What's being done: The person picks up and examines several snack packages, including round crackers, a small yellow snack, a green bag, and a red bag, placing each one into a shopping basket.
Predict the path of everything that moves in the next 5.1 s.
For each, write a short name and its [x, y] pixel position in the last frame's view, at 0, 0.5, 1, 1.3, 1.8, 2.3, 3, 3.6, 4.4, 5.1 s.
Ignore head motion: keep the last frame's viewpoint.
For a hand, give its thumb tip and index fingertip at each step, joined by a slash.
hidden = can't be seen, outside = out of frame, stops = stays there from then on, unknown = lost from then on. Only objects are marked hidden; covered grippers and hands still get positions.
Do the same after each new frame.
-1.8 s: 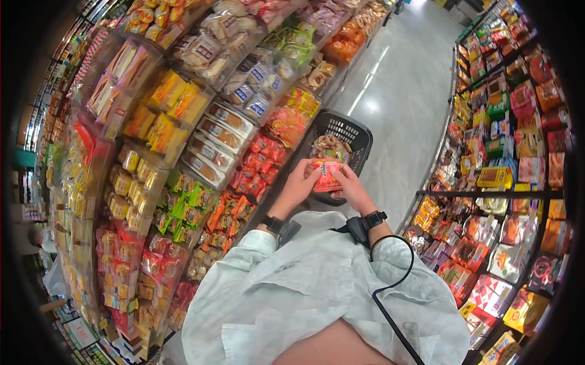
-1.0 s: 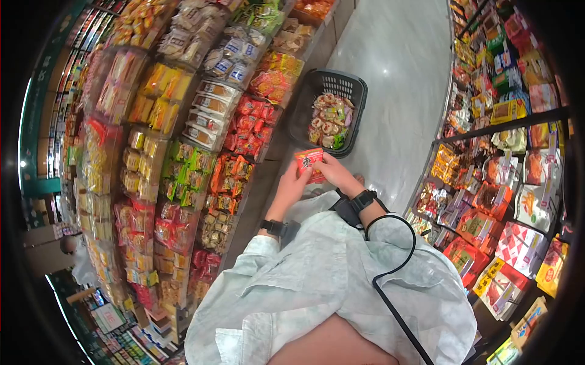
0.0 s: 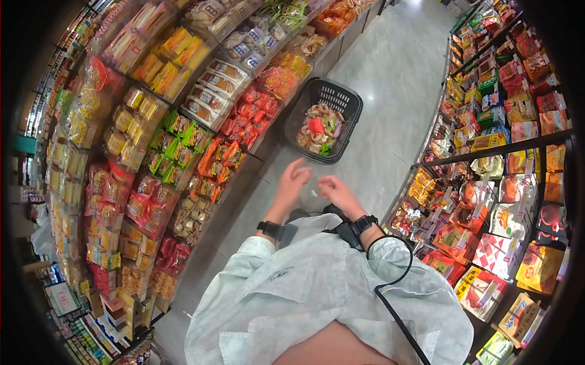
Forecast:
small red snack packet: hidden hidden hidden hidden hidden hidden [346, 129] [349, 155] [293, 186] [297, 162]
left hand: [306, 171]/[303, 162] [310, 187]/[311, 185] [309, 173]/[310, 171] [269, 147]/[271, 146] [233, 129]/[232, 132] [234, 133]/[234, 135] [341, 134]/[337, 134] [350, 155]/[346, 147] [287, 183]/[290, 179] [294, 165]/[292, 160]
right hand: [320, 185]/[320, 179] [359, 182]/[354, 180] [359, 168]/[354, 168] [347, 143]/[344, 144] [333, 125]/[332, 127] [335, 124]/[333, 126] [354, 132]/[347, 133] [357, 159]/[350, 154] [304, 189]/[304, 186] [308, 163]/[309, 162]

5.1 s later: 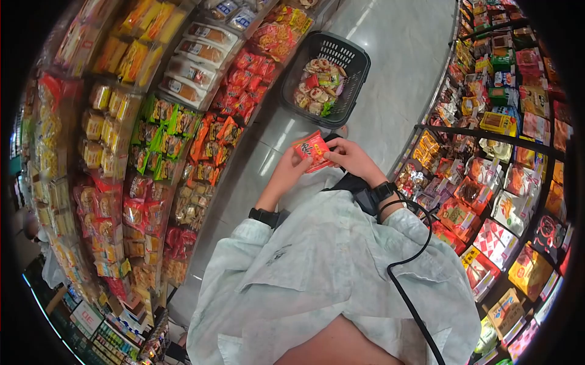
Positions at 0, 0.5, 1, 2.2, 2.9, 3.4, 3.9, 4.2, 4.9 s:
small red snack packet: [313, 151] [337, 90] stops
small red snack packet: hidden hidden hidden [264, 74] [376, 180] [392, 187] [380, 140] [374, 106] [366, 130]
left hand: [310, 157]/[306, 148] [341, 102]/[326, 88] [290, 98]/[286, 96] [260, 80]/[261, 82] [366, 180]/[361, 185] [384, 190]/[379, 187] [367, 147]/[364, 142] [363, 117]/[359, 109] [365, 145]/[359, 123]
right hand: [326, 155]/[326, 151] [366, 100]/[362, 97] [343, 79]/[340, 81] [353, 125]/[350, 124] [383, 193]/[373, 188] [394, 199]/[386, 195] [386, 156]/[378, 150] [379, 122]/[372, 117] [377, 145]/[369, 136]

